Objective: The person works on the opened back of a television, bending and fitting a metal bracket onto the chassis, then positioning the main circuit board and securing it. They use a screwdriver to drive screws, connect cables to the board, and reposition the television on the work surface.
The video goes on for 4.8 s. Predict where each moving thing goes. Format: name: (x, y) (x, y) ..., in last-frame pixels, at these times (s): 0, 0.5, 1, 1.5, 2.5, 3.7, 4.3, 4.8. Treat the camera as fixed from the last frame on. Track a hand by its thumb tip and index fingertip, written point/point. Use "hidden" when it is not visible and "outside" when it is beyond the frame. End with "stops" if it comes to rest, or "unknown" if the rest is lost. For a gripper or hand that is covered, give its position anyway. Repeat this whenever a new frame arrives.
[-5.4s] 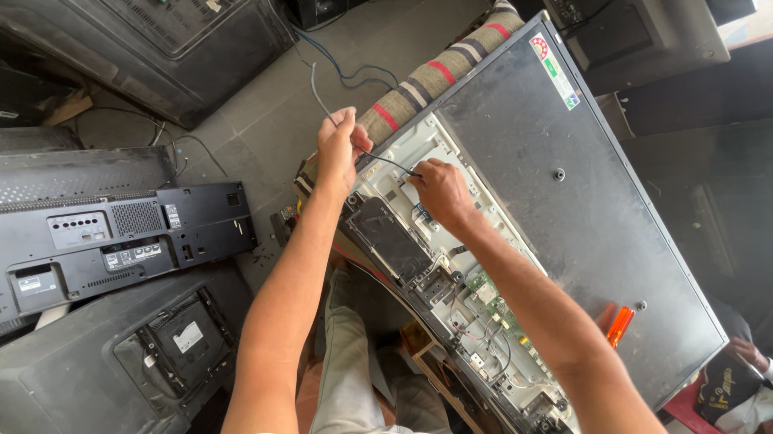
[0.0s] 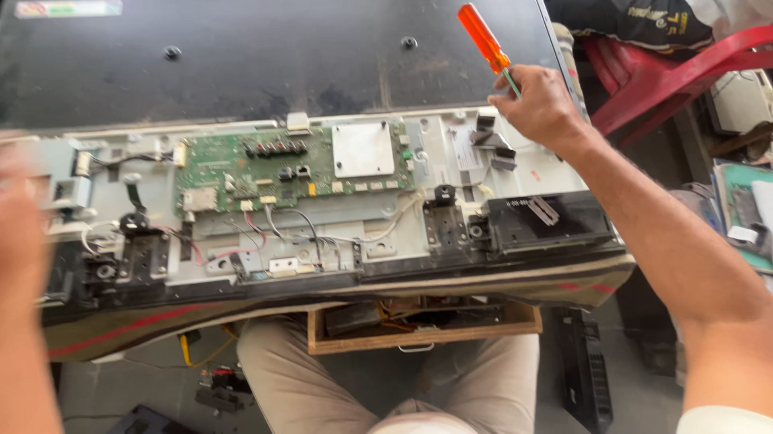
orange-handled screwdriver: (493, 51) (472, 84) (516, 52) (556, 49) (452, 90) (533, 50) (511, 194) (488, 340)
bent black and silver bracket strip: (493, 142) (486, 147) (523, 107) (547, 93) (470, 181) (354, 357) stops
left hand: (93, 154)/(93, 151) (452, 133)/(453, 127) (438, 131)/(445, 135) (435, 131)/(438, 135) (447, 148)/(471, 154) (347, 302)/(367, 331) (357, 303)/(369, 326) (358, 306)/(366, 320)
right hand: (493, 100)/(503, 92) (475, 121)/(487, 110) (516, 90)/(527, 96) (546, 88)/(553, 88) (468, 150)/(489, 152) (527, 80)/(542, 72) (547, 90)/(565, 89) (530, 355)/(514, 338)

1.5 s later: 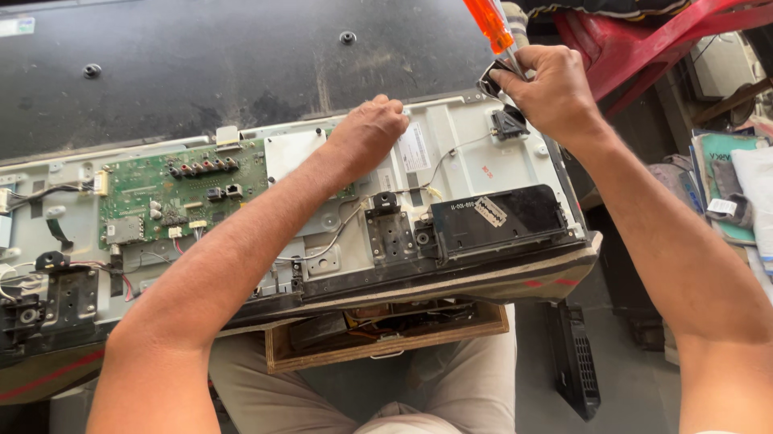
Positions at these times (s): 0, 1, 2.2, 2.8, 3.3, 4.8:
orange-handled screwdriver: (498, 34) (376, 92) (484, 34) (467, 190) (450, 345) hidden
bent black and silver bracket strip: (493, 82) (409, 187) (317, 372) (326, 368) (321, 366) (357, 350)
left hand: (388, 128)/(392, 132) (385, 152)/(411, 156) (306, 316)/(329, 344) (319, 315)/(333, 338) (318, 319)/(329, 332) (349, 305)/(360, 321)
right hand: (492, 76)/(500, 76) (402, 155)/(425, 155) (481, 66)/(496, 57) (503, 75)/(522, 72) (492, 359)/(476, 341) (435, 295)/(429, 278)

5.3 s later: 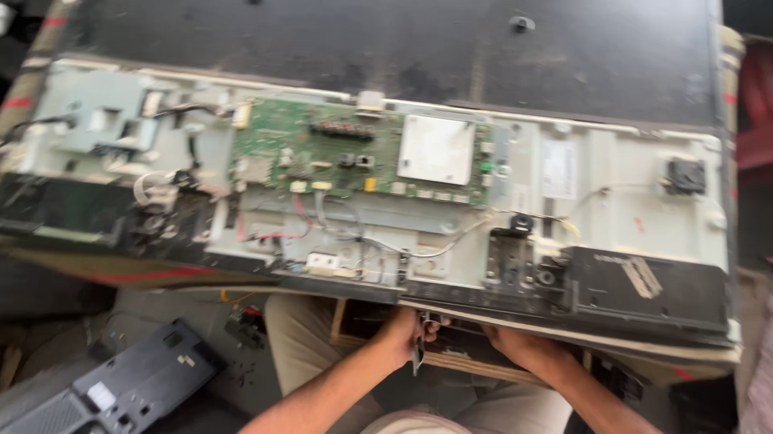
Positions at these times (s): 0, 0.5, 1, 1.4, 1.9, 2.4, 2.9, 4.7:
opened flat-screen television: (368, 94) (368, 94) (368, 94) (368, 94) (368, 94) (368, 94) (368, 94) (347, 134)
bent black and silver bracket strip: (420, 338) (432, 334) (455, 346) (456, 344) hidden hidden hidden hidden
left hand: (426, 297)/(439, 309) (452, 298)/(457, 308) (476, 301)/(475, 301) (458, 303)/(460, 290) (423, 314)/(433, 329) (369, 314)/(371, 346) (186, 280)/(220, 312) (174, 237)/(174, 274)
right hand: (485, 320)/(490, 310) (504, 323)/(506, 311) (500, 317)/(499, 294) (506, 317)/(500, 300) (435, 363)/(421, 342) (443, 369)/(437, 355) (516, 374)/(514, 367) (711, 280)/(710, 267)

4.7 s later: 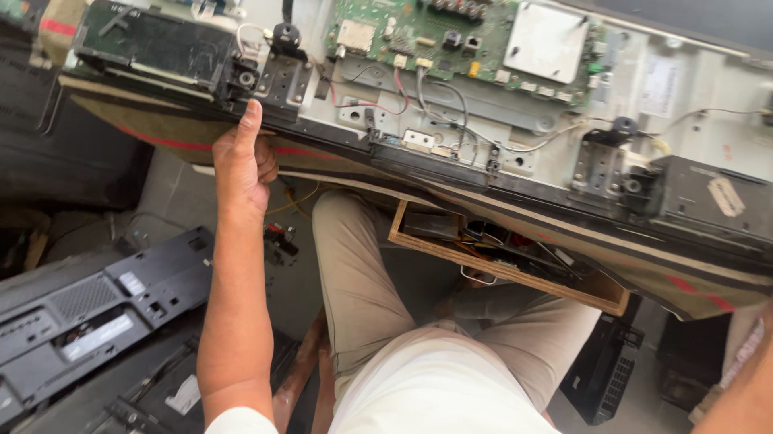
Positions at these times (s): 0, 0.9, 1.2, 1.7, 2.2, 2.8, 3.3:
opened flat-screen television: (441, 24) outside outside outside outside outside outside
left hand: (253, 107)/(245, 149) (287, 124)/(290, 149) (284, 128)/(286, 152) (273, 141)/(269, 169) (282, 136)/(277, 165) (294, 129)/(292, 155) (305, 134)/(301, 141)
right hand: (772, 222)/(771, 212) outside outside outside outside (528, 227)/(545, 191) (539, 222)/(544, 191)

